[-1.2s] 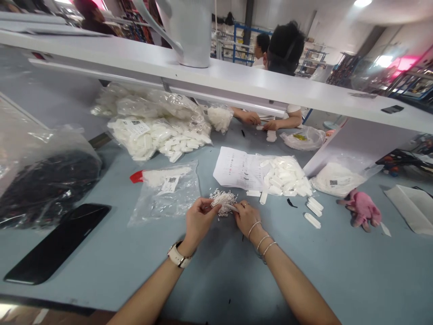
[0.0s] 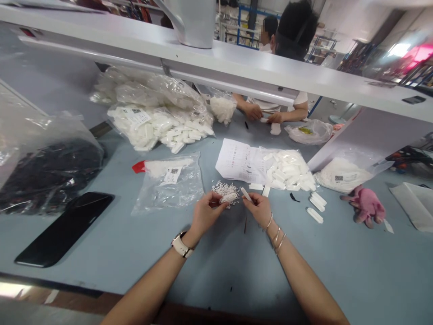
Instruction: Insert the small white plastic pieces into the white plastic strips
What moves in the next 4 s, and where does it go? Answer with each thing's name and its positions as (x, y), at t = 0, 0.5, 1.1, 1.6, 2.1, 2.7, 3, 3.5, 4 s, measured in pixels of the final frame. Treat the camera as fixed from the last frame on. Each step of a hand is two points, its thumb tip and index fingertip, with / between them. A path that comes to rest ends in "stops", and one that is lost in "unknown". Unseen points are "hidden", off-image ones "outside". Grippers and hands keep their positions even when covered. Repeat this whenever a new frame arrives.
white plastic strip: (229, 198) (232, 202) (232, 203) (232, 203) (233, 203) (236, 208) (231, 201) (225, 194) (228, 199)
white-handled pick tool: (246, 195) (247, 196) (244, 198) (244, 197) (245, 197) (250, 195) (250, 195) (239, 200) (244, 195)
left hand: (228, 203)/(222, 200) (229, 206)/(227, 205) (228, 207)/(227, 207) (228, 207)/(227, 207) (228, 207)/(227, 207) (232, 210)/(227, 210) (229, 205)/(223, 202) (224, 199)/(219, 196) (226, 203)/(222, 200)
right hand: (244, 200)/(241, 199) (241, 202)/(240, 191) (239, 204)/(239, 190) (239, 204)/(239, 193) (240, 204)/(239, 195) (238, 210)/(240, 196) (238, 201)/(240, 195) (239, 203)/(237, 204) (239, 197)/(239, 201)

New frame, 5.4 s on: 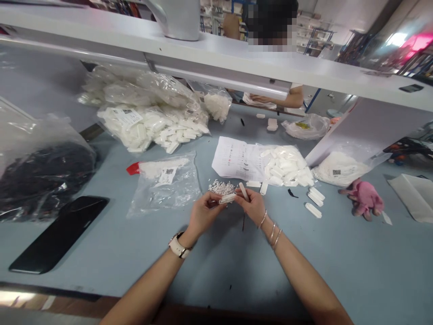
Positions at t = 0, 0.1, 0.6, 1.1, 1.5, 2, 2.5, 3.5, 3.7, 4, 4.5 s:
white plastic strip: (227, 199) (223, 195) (221, 192) (222, 194) (226, 197) (227, 199) (228, 199) (230, 201) (230, 202) (223, 195) (223, 194)
white-handled pick tool: (244, 191) (248, 189) (236, 196) (242, 191) (241, 193) (240, 195) (240, 196) (245, 192) (246, 192) (245, 192) (240, 196)

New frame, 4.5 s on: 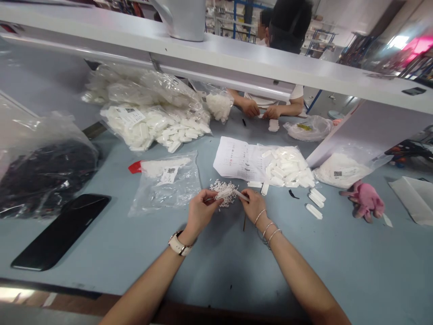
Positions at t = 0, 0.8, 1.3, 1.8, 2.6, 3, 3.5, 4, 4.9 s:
white plastic strip: (224, 194) (228, 198) (229, 199) (230, 200) (231, 201) (231, 202) (236, 208) stops
white-handled pick tool: (242, 196) (242, 193) (241, 197) (242, 196) (245, 194) (257, 188) (259, 195) (264, 199) (263, 202)
left hand: (223, 198)/(217, 196) (226, 203)/(223, 200) (227, 203)/(223, 202) (227, 204)/(224, 203) (230, 205)/(225, 202) (229, 206)/(225, 203) (233, 213)/(230, 208) stops
right hand: (242, 197)/(239, 196) (237, 199)/(241, 194) (235, 200)/(239, 197) (234, 202)/(239, 196) (234, 204)/(239, 193) (252, 185)/(250, 192) (264, 186)/(255, 197) (256, 197)/(251, 203) (255, 202)/(250, 206)

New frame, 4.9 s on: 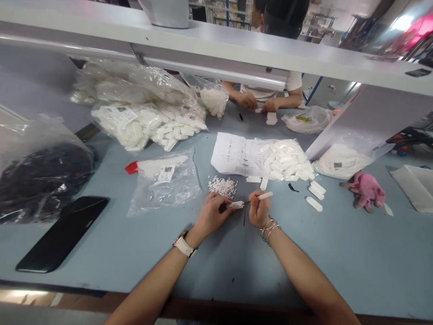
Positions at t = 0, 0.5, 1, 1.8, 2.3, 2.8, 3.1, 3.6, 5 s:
left hand: (234, 207)/(230, 206) (233, 208)/(230, 206) (234, 207)/(230, 205) (234, 207)/(231, 206) (233, 207)/(231, 205) (234, 207)/(231, 206) (234, 207)/(231, 207) (234, 206)/(240, 202) (234, 207)/(239, 207)

